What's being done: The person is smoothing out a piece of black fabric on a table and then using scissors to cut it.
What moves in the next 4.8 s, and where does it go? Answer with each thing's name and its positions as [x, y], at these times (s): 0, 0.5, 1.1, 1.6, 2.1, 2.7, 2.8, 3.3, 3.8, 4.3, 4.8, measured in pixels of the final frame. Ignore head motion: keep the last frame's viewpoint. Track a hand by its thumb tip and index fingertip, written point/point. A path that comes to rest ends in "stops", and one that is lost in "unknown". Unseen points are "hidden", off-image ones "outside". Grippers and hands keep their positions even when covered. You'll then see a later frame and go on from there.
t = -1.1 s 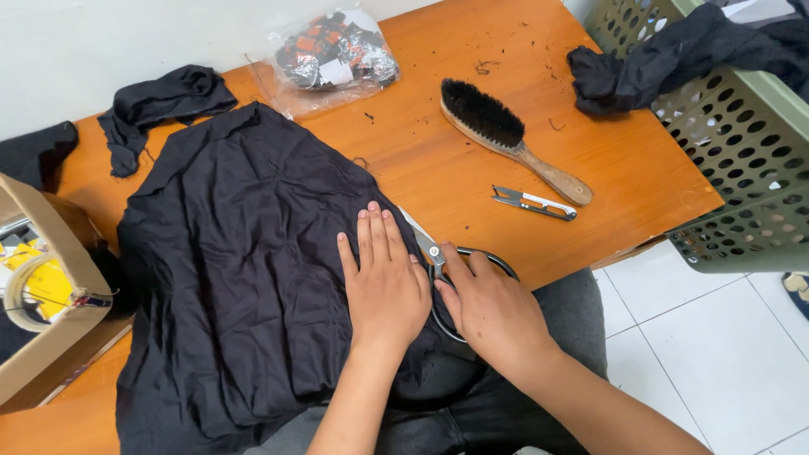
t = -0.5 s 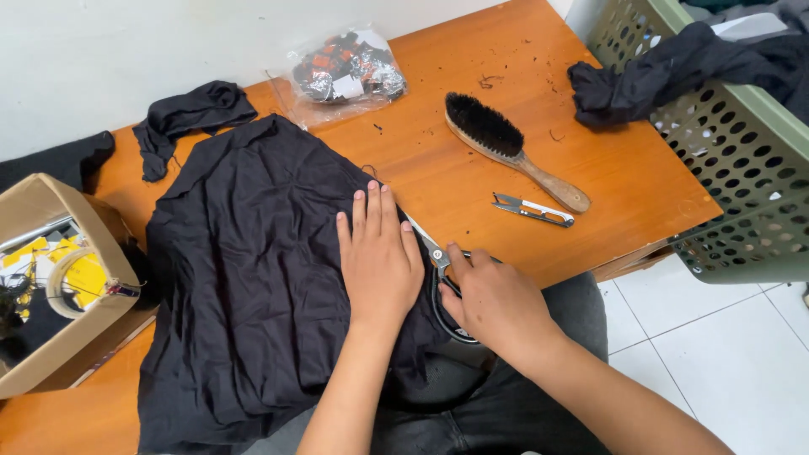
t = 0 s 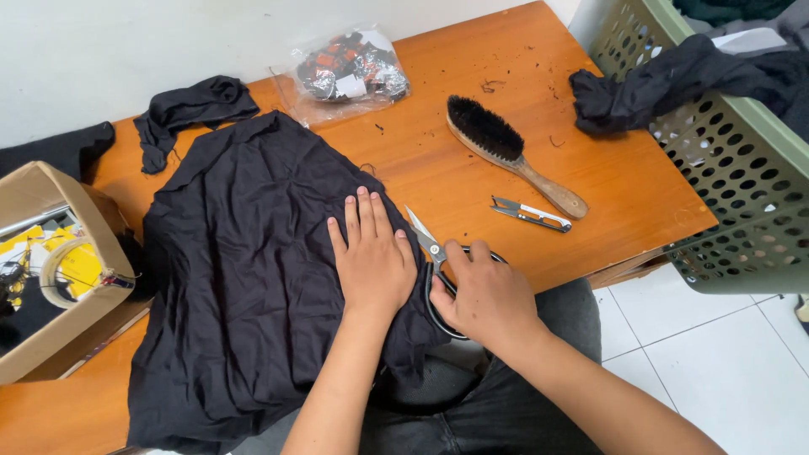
black-handled scissors: [445, 263] [438, 258] [429, 243] [424, 229] [426, 233] [426, 227] [424, 223] [430, 226] [437, 226] [579, 150] [520, 236]
large piece of black fabric: [269, 278] [266, 278] [266, 276] [266, 276] [267, 276] [259, 278] [259, 279] [264, 281] [262, 278] [269, 282] [263, 299]
left hand: [400, 234]/[375, 197] [400, 234]/[369, 199] [401, 234]/[369, 200] [401, 235]/[368, 200] [401, 237]/[371, 200] [404, 244]/[379, 203] [404, 244]/[379, 202] [407, 245]/[380, 203] [406, 250]/[387, 206] [408, 248]/[387, 204] [345, 254]/[348, 217]
right hand: [437, 284]/[451, 247] [437, 276]/[443, 246] [429, 264]/[437, 239] [423, 249]/[436, 232] [427, 255]/[435, 227] [426, 246]/[436, 222] [425, 241]/[436, 219] [429, 246]/[443, 222] [434, 241]/[444, 215] [573, 170]/[592, 138] [518, 261]/[526, 233]

